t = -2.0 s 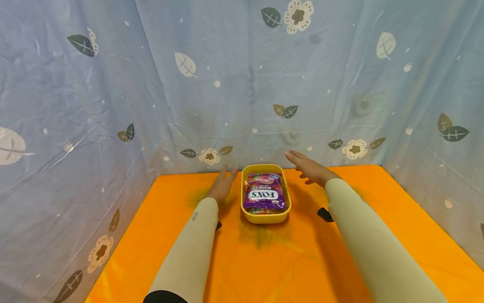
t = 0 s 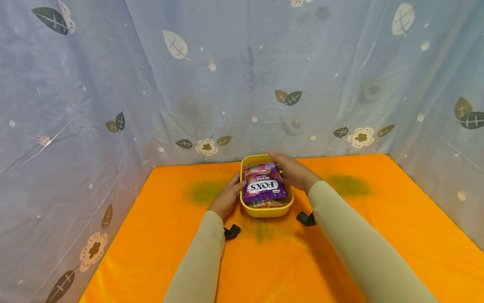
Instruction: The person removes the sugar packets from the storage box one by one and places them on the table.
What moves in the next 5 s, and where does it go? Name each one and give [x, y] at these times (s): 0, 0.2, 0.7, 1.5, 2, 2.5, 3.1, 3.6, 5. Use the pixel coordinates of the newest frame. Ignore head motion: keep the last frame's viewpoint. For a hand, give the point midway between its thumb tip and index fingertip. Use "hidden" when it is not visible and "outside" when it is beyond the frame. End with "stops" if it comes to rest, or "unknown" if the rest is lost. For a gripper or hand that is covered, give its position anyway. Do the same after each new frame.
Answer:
purple Fox's candy packet: [264, 183] [265, 182] [263, 182] [261, 182] [261, 183] [261, 179] [261, 176] [263, 173] [289, 164]
right hand: [270, 155] [267, 160] [269, 160] [259, 169] [259, 169] [261, 167] [263, 165] [268, 162] [293, 153]

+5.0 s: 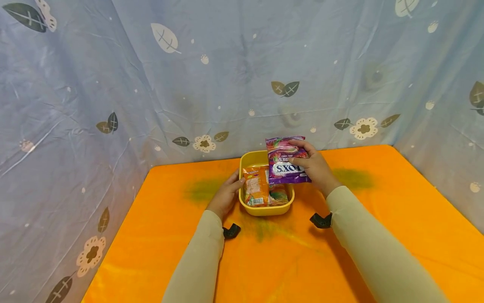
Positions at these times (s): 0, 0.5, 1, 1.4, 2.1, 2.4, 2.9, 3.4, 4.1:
purple Fox's candy packet: [288, 160] [304, 158] [312, 160] [316, 163] [307, 171] [306, 171] [308, 172] [308, 172] [309, 176]
right hand: [292, 149] [308, 147] [315, 148] [319, 152] [309, 160] [306, 161] [307, 163] [307, 164] [321, 164]

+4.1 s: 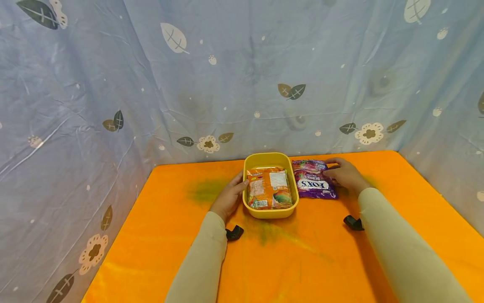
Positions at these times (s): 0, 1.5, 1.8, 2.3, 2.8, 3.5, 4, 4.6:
right hand: [326, 167] [330, 158] [325, 156] [312, 156] [302, 155] [289, 160] [278, 164] [270, 169]

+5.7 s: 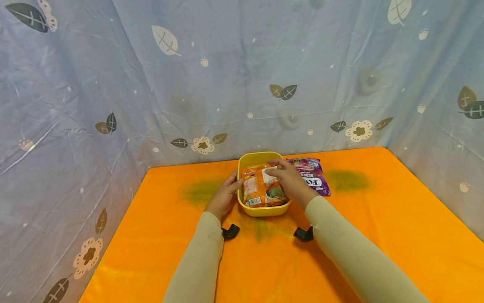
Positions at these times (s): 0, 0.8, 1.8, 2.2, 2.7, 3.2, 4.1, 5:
right hand: [267, 166] [262, 172] [260, 178] [261, 177] [262, 175] [264, 172] [267, 169] [268, 165]

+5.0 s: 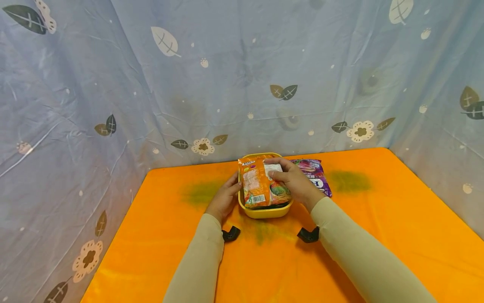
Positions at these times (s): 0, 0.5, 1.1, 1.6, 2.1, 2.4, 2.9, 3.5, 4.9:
orange candy packet: [265, 181] [276, 175] [294, 173] [313, 172] [331, 172] [340, 175] [350, 178] stops
right hand: [268, 166] [281, 162] [299, 160] [319, 159] [336, 159] [346, 161] [354, 165] [355, 167] [359, 163]

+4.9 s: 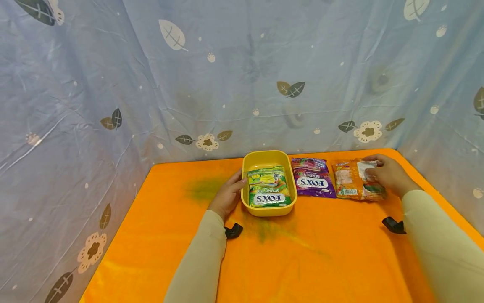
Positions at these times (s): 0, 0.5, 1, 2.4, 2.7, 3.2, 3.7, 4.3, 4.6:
right hand: [366, 164] [373, 161] [371, 160] [358, 156] [353, 155] [338, 154] [319, 155] [294, 156] [284, 162]

